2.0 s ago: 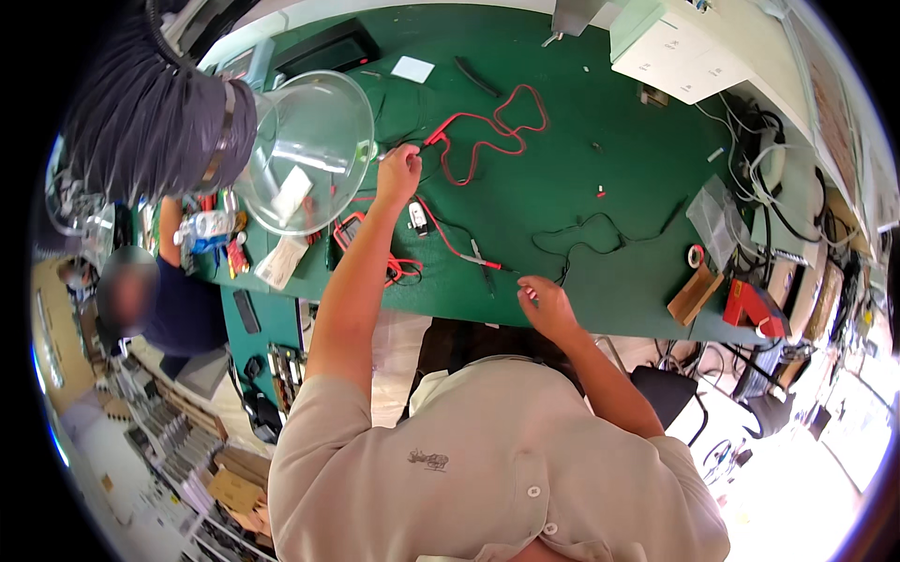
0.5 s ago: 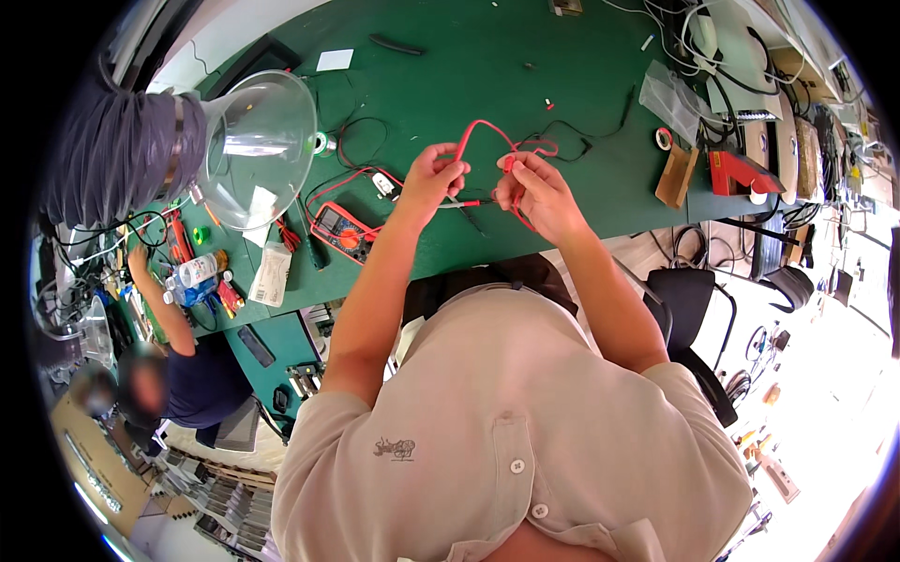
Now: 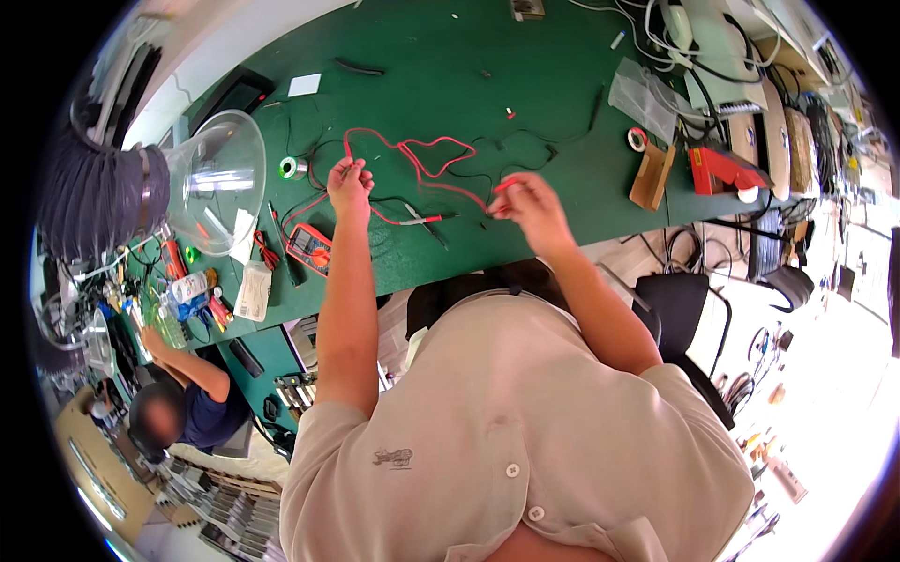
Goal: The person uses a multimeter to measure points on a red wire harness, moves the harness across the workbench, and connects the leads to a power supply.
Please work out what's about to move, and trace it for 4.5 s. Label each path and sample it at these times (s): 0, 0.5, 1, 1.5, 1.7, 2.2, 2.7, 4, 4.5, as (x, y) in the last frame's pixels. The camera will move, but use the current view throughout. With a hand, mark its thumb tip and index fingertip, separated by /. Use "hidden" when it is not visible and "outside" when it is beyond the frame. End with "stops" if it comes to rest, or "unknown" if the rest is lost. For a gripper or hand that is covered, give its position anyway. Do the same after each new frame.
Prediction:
red test lead: (422, 157) (502, 124) (495, 139) (435, 165) (413, 163) (418, 154) (421, 152) (406, 145) (375, 128)
clear fume extractor hood with gray hose: (218, 183) (218, 183) (218, 183) (218, 183) (218, 183) (127, 296) hidden (83, 161) (83, 161)
left hand: (356, 164)/(349, 159) (327, 191)/(314, 190) (346, 152)/(330, 148) (254, 236)/(255, 217) (231, 245)/(234, 228) (143, 349)/(143, 320) unknown
right hand: (520, 180)/(509, 179) (724, 139)/(715, 131) (722, 116)/(710, 103) (489, 128)/(475, 122) (442, 155)/(430, 153) (445, 178)/(436, 175) (463, 180)/(454, 177) (370, 143)/(373, 138) (283, 89)/(276, 84)

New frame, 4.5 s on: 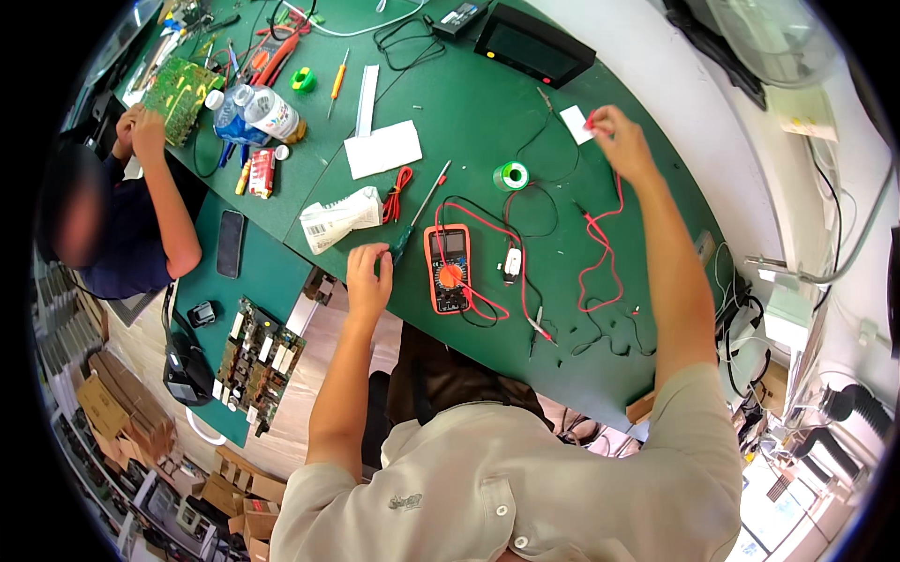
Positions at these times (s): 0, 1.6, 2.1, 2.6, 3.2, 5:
red test lead: (605, 253) (588, 231) (585, 223) (587, 222) (606, 245) (606, 245)
left hand: (385, 254)/(384, 246) (376, 243)/(375, 231) (376, 243)/(375, 231) unknown
right hand: (596, 130)/(598, 118) (547, 93)/(551, 88) (535, 89)/(569, 66) (540, 86)/(563, 69) (543, 116)/(559, 111) (656, 355)/(659, 350)

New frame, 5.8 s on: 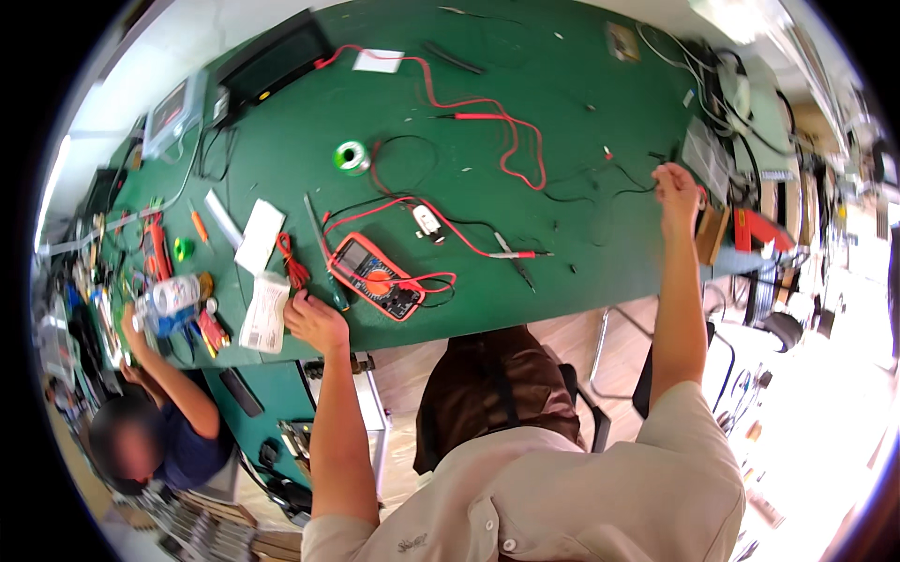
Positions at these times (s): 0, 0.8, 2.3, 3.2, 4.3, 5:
black test lead: (605, 180) (440, 49) (470, 41) (473, 43) (482, 42) (426, 91)
right hand: (661, 167)/(660, 164) (329, 80)/(332, 73) (324, 72)/(325, 65) (318, 74)/(323, 67) (318, 72)/(322, 63) (333, 46)/(334, 28)

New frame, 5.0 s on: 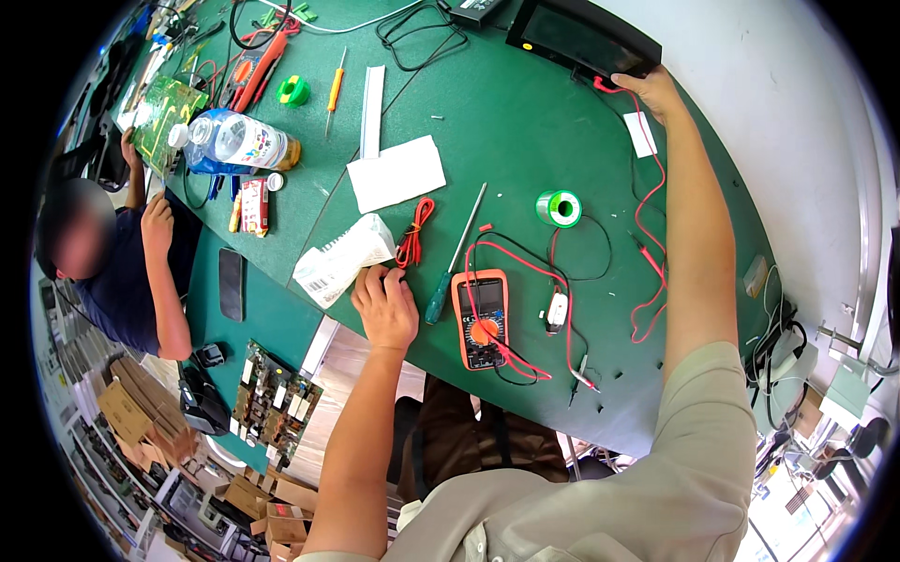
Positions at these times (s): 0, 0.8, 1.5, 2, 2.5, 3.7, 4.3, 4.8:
black test lead: (634, 176) (634, 176) (634, 176) (624, 194) stops
black power supply box: (584, 41) (566, 97) (562, 100) stops
left hand: (402, 285)/(398, 270) (399, 280)/(396, 266) (412, 291)/(412, 285) (544, 147)/(536, 157) (547, 147)/(541, 158) (549, 143)/(545, 153) stops
right hand: (612, 78)/(620, 58) (600, 148)/(604, 120) (584, 61)/(595, 81) (584, 65)/(595, 90) stops

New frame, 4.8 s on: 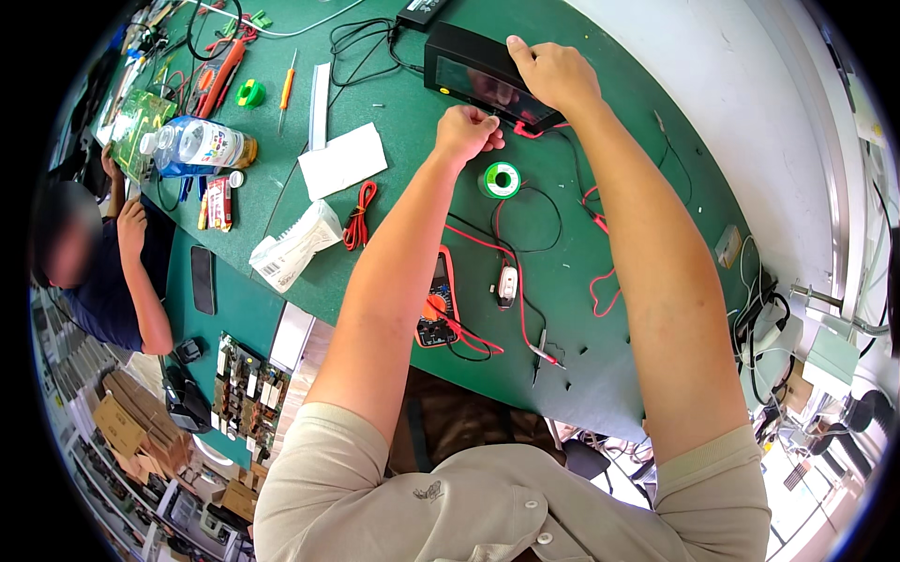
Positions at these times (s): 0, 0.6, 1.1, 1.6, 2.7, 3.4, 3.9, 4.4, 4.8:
black test lead: (578, 169) (578, 165) (584, 168) (658, 260) stops
red and black multimeter probe leads: (523, 306) (523, 306) (523, 306) (523, 306) (523, 306) (523, 306) (521, 317) (470, 300) (507, 321)
left hand: (496, 117)/(495, 127) (498, 117)/(497, 126) (502, 124)/(499, 133) (477, 138)/(480, 138) (429, 353)/(454, 327) (410, 332)/(429, 322) (524, 370)/(540, 359) (486, 342)/(483, 337) (495, 365)/(497, 357)
right hand: (514, 41)/(534, 70) (513, 42)/(534, 70) (508, 47)/(536, 72) (507, 47)/(536, 70) (522, 392)/(532, 386) (555, 372)/(562, 371) (566, 385)/(562, 386) (604, 380)/(602, 380) (612, 364)/(617, 362)

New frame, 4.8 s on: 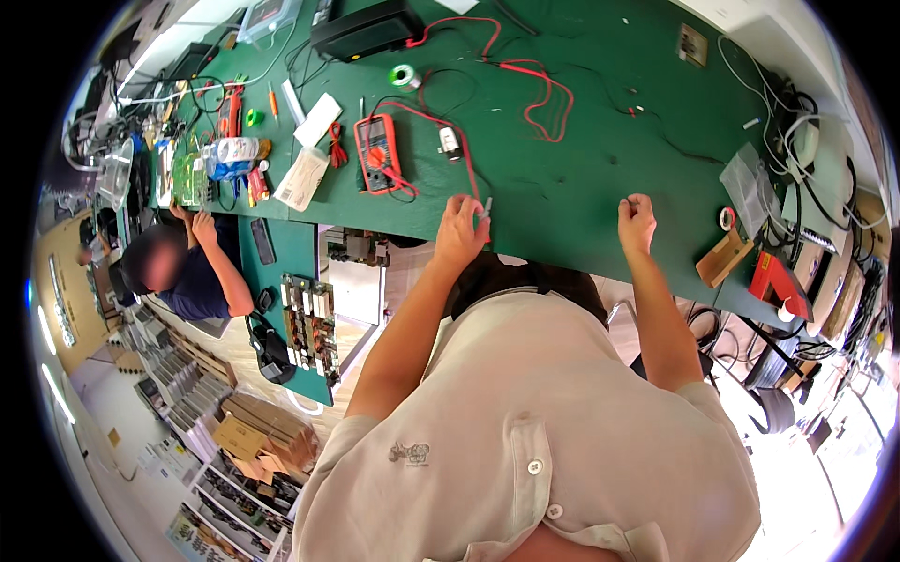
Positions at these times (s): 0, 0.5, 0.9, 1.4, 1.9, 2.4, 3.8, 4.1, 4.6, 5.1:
orange multimeter: (378, 153) (380, 146) (382, 157) (377, 171) (371, 138) (370, 98) (364, 92) stops
red and black multimeter probe leads: (471, 176) (488, 169) (487, 157) (506, 132) (421, 150) (435, 248) (405, 197) (408, 169) (399, 172) (399, 172)
left hand: (477, 218)/(472, 207) (407, 170)/(362, 147) (397, 184)/(363, 144) (397, 200)/(370, 162) (398, 160)/(370, 125) (398, 118)/(370, 88) (381, 185)/(383, 179) (383, 148)/(382, 142) (371, 153)/(364, 135) (459, 232)/(462, 211)
right hand: (621, 200)/(627, 198) (488, 211)/(511, 212) (499, 208)/(510, 209) (533, 178)/(532, 185) (591, 292)/(564, 258) (605, 474)/(609, 458) (466, 234)/(475, 227) (473, 220)/(481, 214) (466, 224)/(471, 209) (531, 228)/(538, 218)

